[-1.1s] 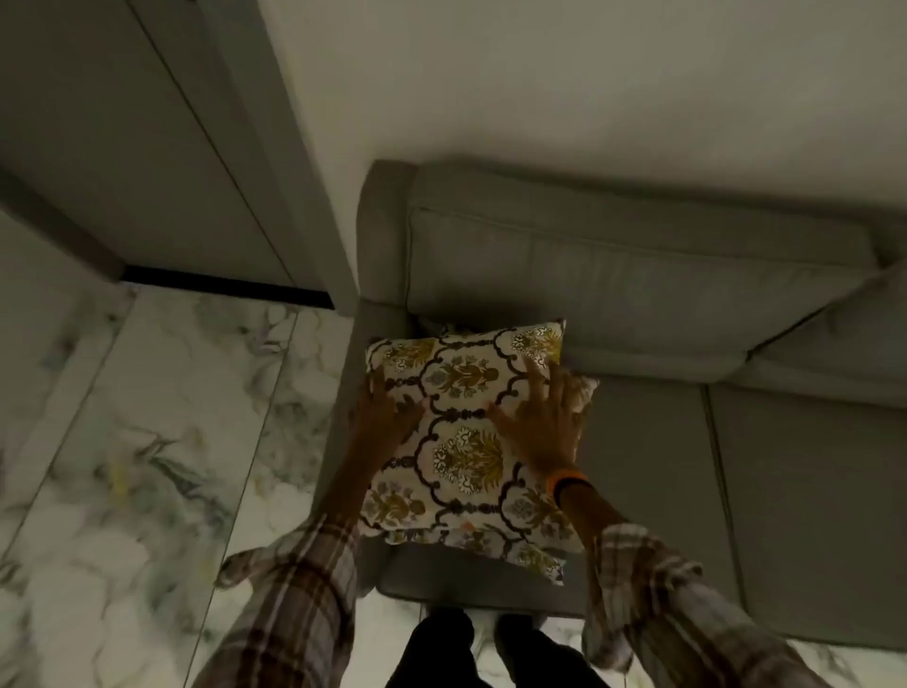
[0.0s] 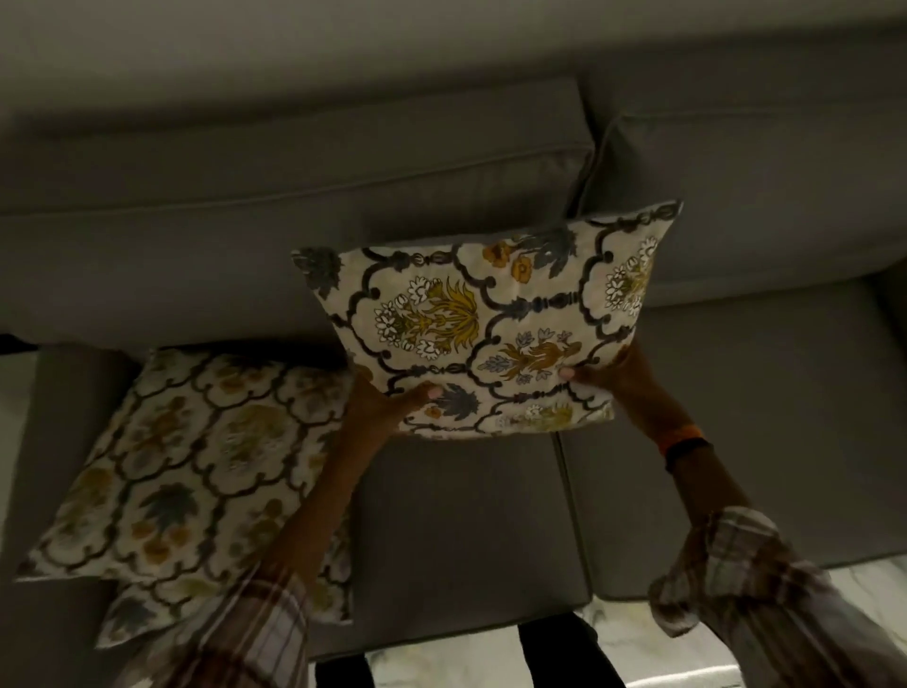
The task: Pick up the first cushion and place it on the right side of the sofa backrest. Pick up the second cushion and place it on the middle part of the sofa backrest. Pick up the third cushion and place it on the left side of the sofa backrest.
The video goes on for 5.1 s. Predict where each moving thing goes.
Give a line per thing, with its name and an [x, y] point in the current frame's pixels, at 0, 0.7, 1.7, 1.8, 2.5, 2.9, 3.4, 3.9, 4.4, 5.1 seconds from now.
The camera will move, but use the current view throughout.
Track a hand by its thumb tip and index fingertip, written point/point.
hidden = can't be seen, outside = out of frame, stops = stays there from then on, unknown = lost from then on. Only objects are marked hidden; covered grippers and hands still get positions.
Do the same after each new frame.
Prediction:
floral patterned cushion: [489, 326] [544, 331] [522, 340] stops
floral patterned cushion: [198, 461] [198, 461] [221, 461] [232, 452] [655, 345] [882, 288] [904, 278] [825, 316] stops
floral patterned cushion: [213, 582] [213, 582] [213, 582] [213, 582] [213, 582] [213, 582] [213, 582] [213, 582] [238, 517] [232, 363]
left hand: [438, 392]/[385, 351] [510, 372]/[453, 354] [114, 456]/[112, 445] [110, 489]/[116, 462] unknown
right hand: [561, 381]/[582, 326] [579, 383]/[616, 347] [255, 468]/[275, 426] [272, 478]/[293, 429] unknown

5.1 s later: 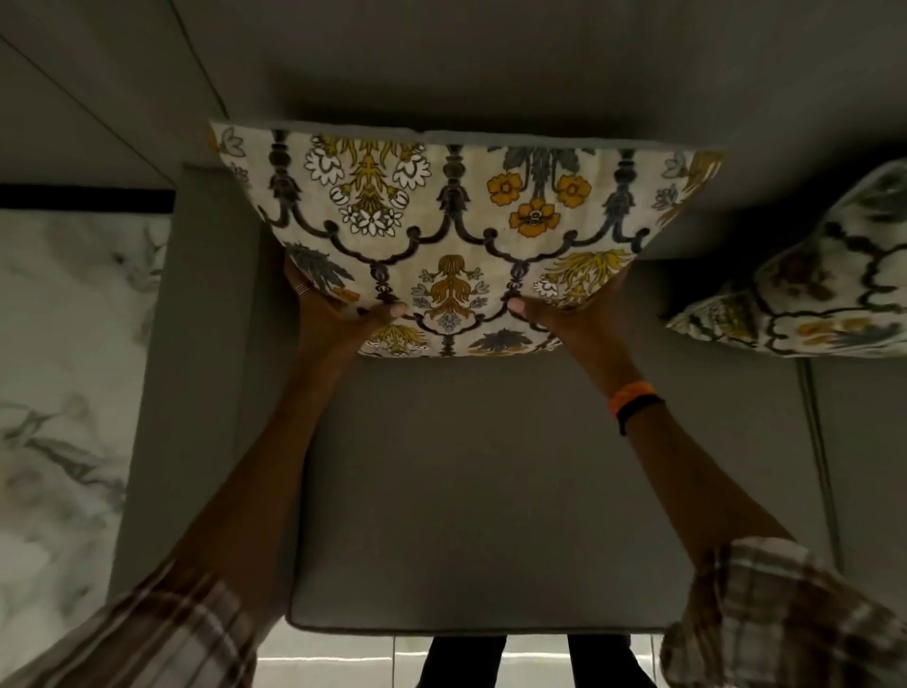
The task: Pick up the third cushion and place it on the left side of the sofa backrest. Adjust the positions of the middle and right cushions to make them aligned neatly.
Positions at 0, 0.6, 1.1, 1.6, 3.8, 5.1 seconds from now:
floral patterned cushion: [456, 234] [459, 226] [464, 240] [407, 270] [407, 270] hidden
left hand: [397, 310]/[305, 244] [397, 301]/[338, 237] [476, 250]/[473, 166] [604, 362]/[604, 305] outside/[880, 373] outside
right hand: [506, 305]/[601, 225] [527, 307]/[549, 269] [462, 344]/[461, 334] [593, 391]/[607, 366] outside outside

